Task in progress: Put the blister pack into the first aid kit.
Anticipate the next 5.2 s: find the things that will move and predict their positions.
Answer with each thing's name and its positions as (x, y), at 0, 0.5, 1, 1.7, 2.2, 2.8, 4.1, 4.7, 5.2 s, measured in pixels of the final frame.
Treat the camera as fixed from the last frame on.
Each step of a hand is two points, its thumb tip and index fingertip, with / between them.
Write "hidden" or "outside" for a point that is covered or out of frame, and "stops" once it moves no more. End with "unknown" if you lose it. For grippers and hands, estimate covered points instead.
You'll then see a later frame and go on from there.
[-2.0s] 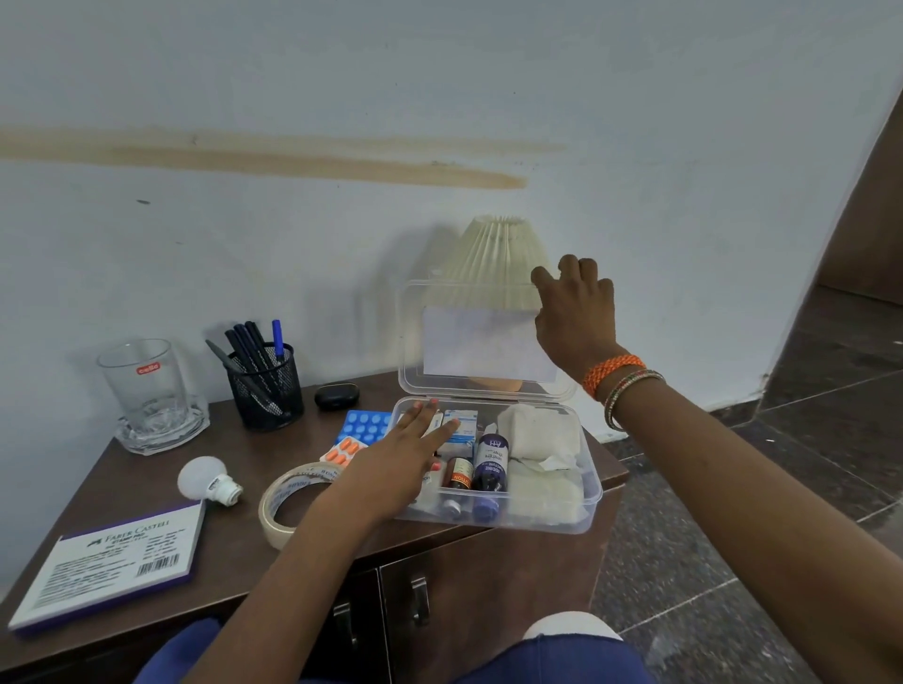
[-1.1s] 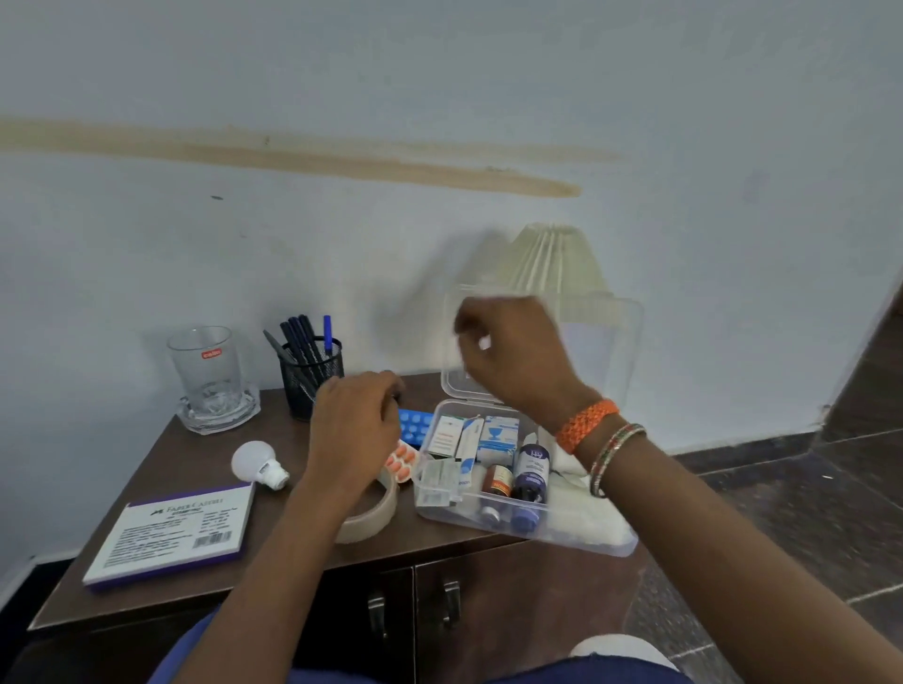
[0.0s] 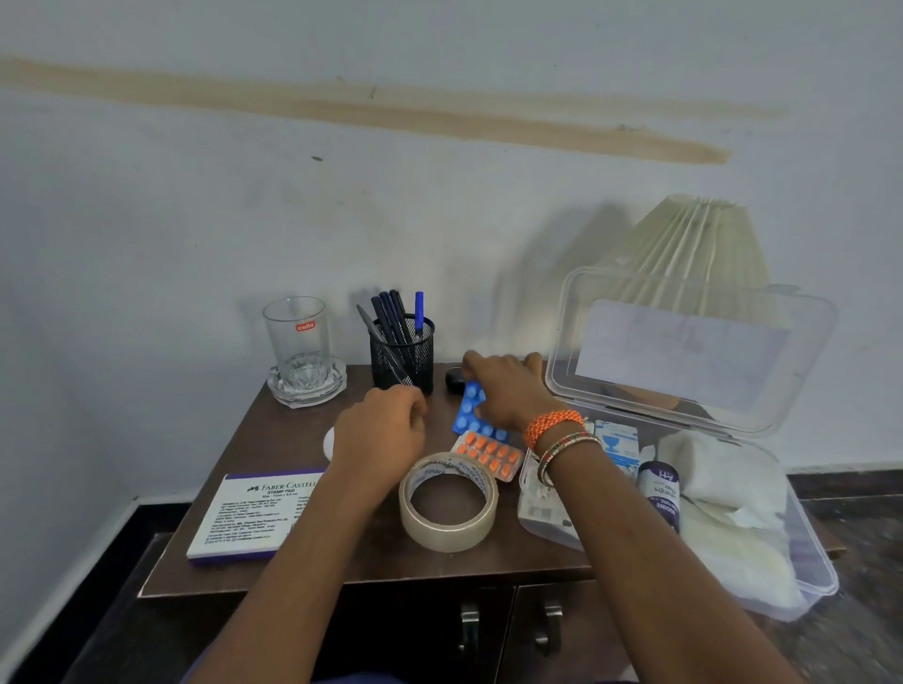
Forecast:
blue blister pack: (477, 413) (472, 369) (731, 495) (745, 515) (757, 533) stops
orange pill blister pack: (488, 454) (488, 454) (488, 454) (488, 454) (485, 454) (464, 402) (737, 555) (762, 545) (762, 545)
left hand: (413, 404)/(425, 398) (467, 362)/(472, 356) (624, 489)/(647, 486) (488, 405)/(535, 384) (384, 420)/(417, 401) (419, 411)/(425, 378) (625, 460)/(663, 464) (418, 373)/(426, 358) (429, 401)/(441, 386)
right hand: (485, 392)/(470, 367) (470, 341)/(465, 333) (713, 457)/(720, 451) (580, 380)/(569, 378) (495, 443)/(478, 424) (471, 388)/(460, 378) (739, 498)/(729, 498) (474, 382)/(474, 376) (485, 426)/(467, 396)

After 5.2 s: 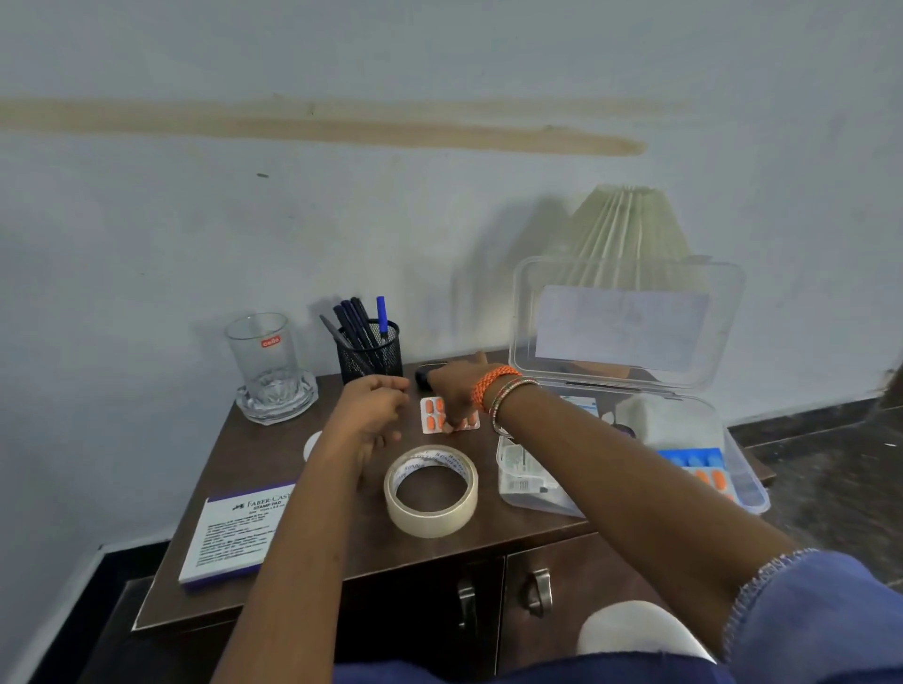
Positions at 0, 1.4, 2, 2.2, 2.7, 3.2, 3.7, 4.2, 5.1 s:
clear plastic first aid box: (632, 448) (632, 448) (632, 448) (632, 448) (624, 454) (635, 460) (636, 461) (639, 452) (627, 427)
orange pill blister pack: (447, 415) (677, 491) (686, 486) (686, 486) (686, 486) (686, 486) hidden hidden hidden
left hand: (404, 398)/(413, 383) (572, 442)/(601, 418) (518, 400)/(543, 382) (504, 397)/(512, 372) (492, 363)/(493, 381) (525, 401)/(500, 393) (522, 450)/(502, 437) (568, 476)/(575, 432) (589, 457)/(586, 412)
right hand: (459, 416)/(438, 391) (666, 450)/(645, 445) (688, 388)/(669, 385) (696, 359)/(704, 330) (732, 349)/(715, 327) (712, 430)/(719, 414) (765, 477)/(726, 445) (712, 487)/(700, 436) (704, 454)/(687, 409)

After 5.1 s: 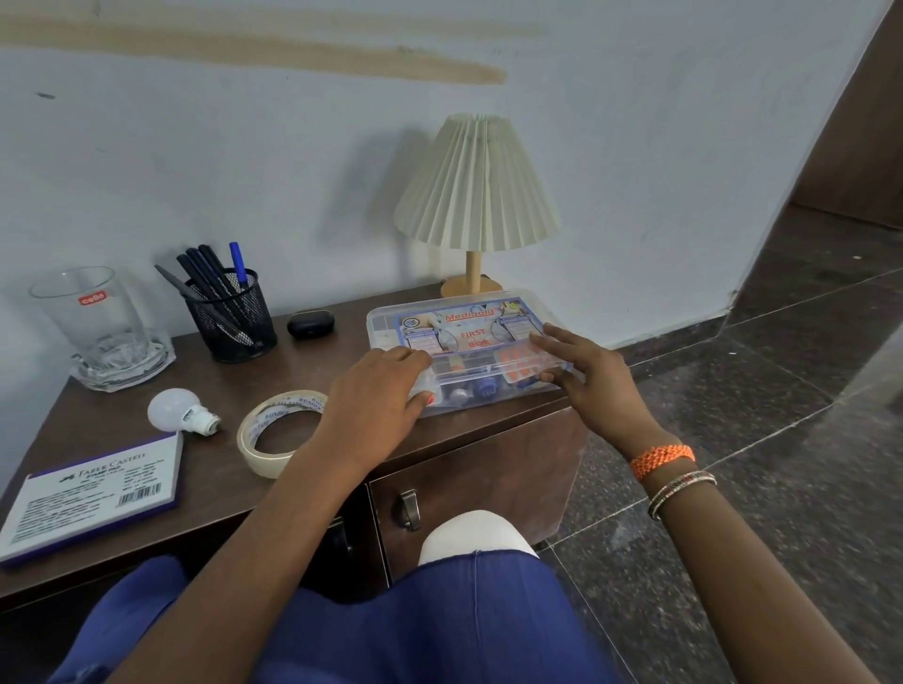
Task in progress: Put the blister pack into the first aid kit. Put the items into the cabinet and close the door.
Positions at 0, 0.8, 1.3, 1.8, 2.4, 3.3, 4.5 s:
right brown cabinet door: (480, 477) (480, 477) (480, 477) (480, 477) (480, 477) (480, 477) (520, 540)
left hand: (436, 383)/(436, 342) (400, 391)/(412, 357) (393, 393)/(410, 364) (395, 390)/(411, 364) (410, 392)/(421, 375) (348, 434)/(365, 417) (403, 534)/(428, 566)
right hand: (545, 369)/(532, 332) (413, 394)/(404, 356) (424, 389)/(411, 349) (417, 381)/(408, 348) (452, 382)/(420, 355) (393, 444)/(398, 460) (468, 487)/(558, 473)

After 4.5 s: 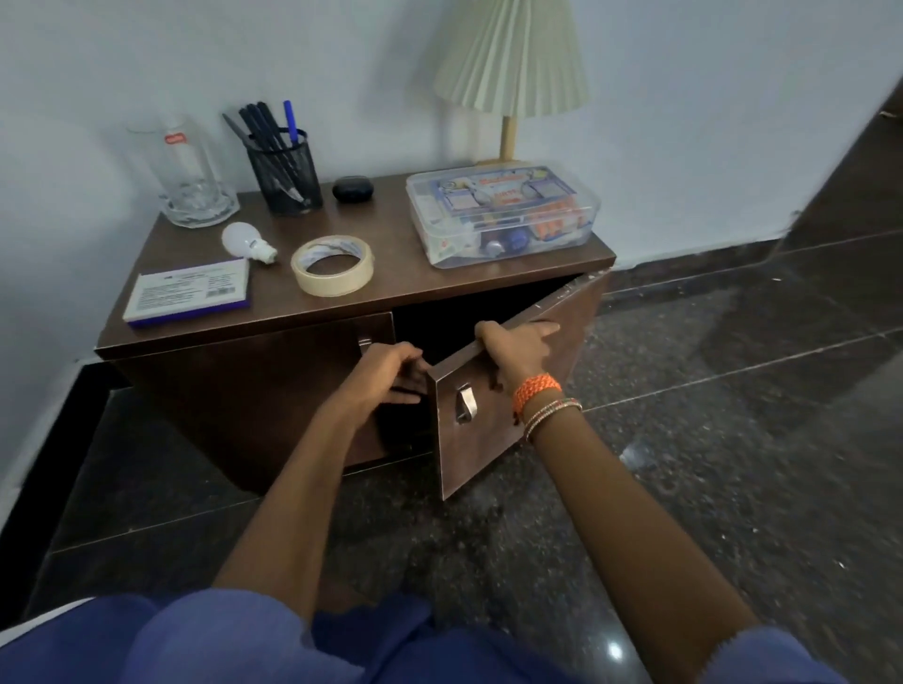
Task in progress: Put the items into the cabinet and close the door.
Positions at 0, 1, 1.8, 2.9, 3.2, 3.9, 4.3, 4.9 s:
right brown cabinet door: (515, 384) (576, 426) (631, 418) (664, 403) stops
left brown cabinet door: (254, 409) (254, 409) (254, 409) (271, 407) (272, 421) (274, 428) (284, 434) (287, 477)
left hand: (416, 350)/(433, 371) (556, 390)/(588, 379) (554, 398)/(564, 380) (340, 344)/(303, 357) (324, 335)/(248, 378) (324, 345)/(237, 391) (330, 349)/(231, 396) (286, 430)/(212, 430)
right hand: (474, 326)/(555, 330) (573, 399)/(579, 344) (668, 386)/(669, 370) (347, 337)/(373, 333) (345, 362)/(378, 361) (351, 387)/(372, 374) (408, 385)/(376, 375) (243, 414)/(205, 425)

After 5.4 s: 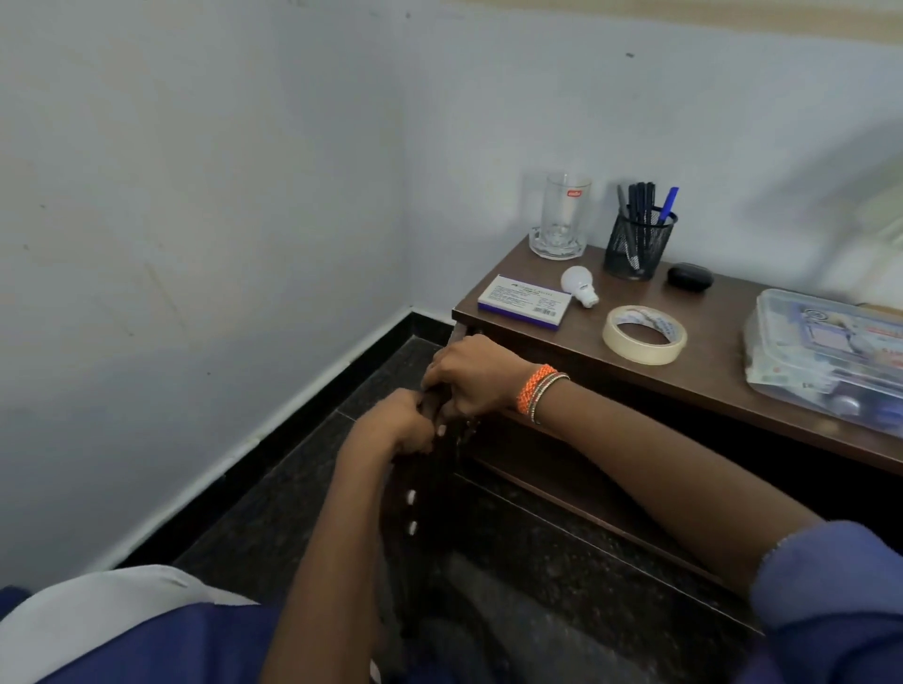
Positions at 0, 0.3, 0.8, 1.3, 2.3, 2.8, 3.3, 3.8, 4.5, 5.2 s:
clear plastic first aid box: (832, 357) (832, 357) (832, 357) (832, 357) (876, 371) (861, 367) (862, 381) (742, 521) (730, 494) (750, 466)
left brown cabinet door: (416, 487) (392, 478) (364, 463) (360, 447) (425, 418) stops
left hand: (428, 438)/(433, 421) (398, 427)/(408, 394) (349, 399)/(369, 369) (413, 340)/(415, 316) (783, 344)/(732, 329) (772, 341)/(774, 352) (738, 350)/(733, 348) (613, 476)/(627, 475) (644, 494)/(628, 455) (642, 474)/(635, 443)
right hand: (432, 415)/(428, 391) (405, 417)/(420, 389) (374, 396)/(399, 377) (432, 371)/(424, 331) outside outside outside outside (845, 560)/(861, 561) (721, 490)/(717, 450)

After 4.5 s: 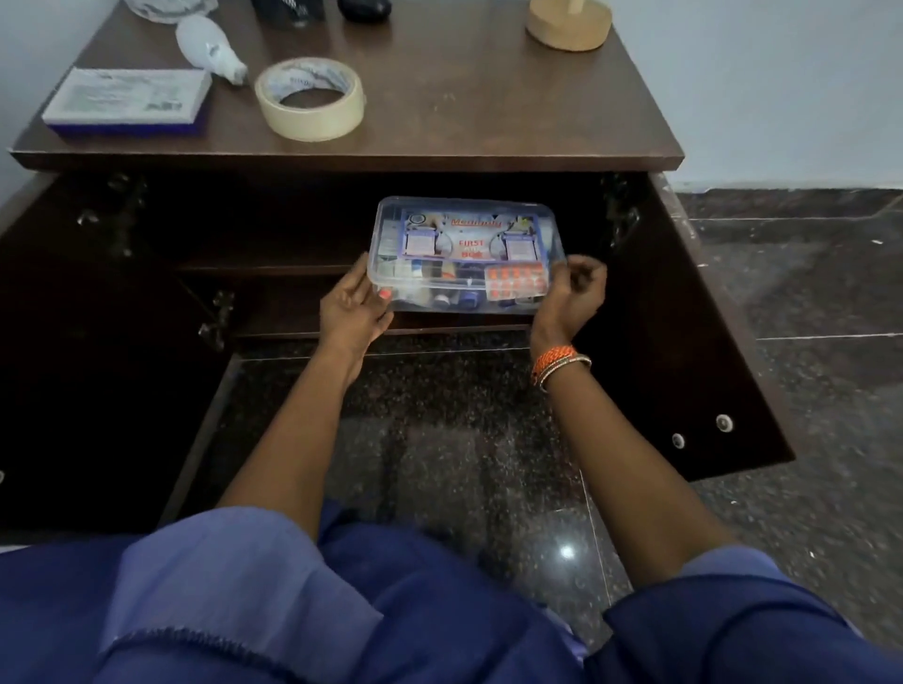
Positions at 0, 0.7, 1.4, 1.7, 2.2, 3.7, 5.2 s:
clear plastic first aid box: (466, 254) (480, 216) (481, 212) stops
white and purple Faber-Castell box: (128, 100) (128, 100) (128, 100) (128, 100) (95, 97) (126, 194) (312, 226)
left hand: (393, 291)/(372, 259) (392, 272)/(380, 242) (364, 282)/(357, 253) (299, 208)/(318, 202) outside (23, 237)/(65, 214) (246, 256)/(247, 234)
right hand: (559, 267)/(567, 262) (468, 253)/(454, 214) (465, 246)/(457, 203) (364, 244)/(346, 195) (52, 121)/outside (104, 244)/(101, 161) (293, 253)/(299, 204)

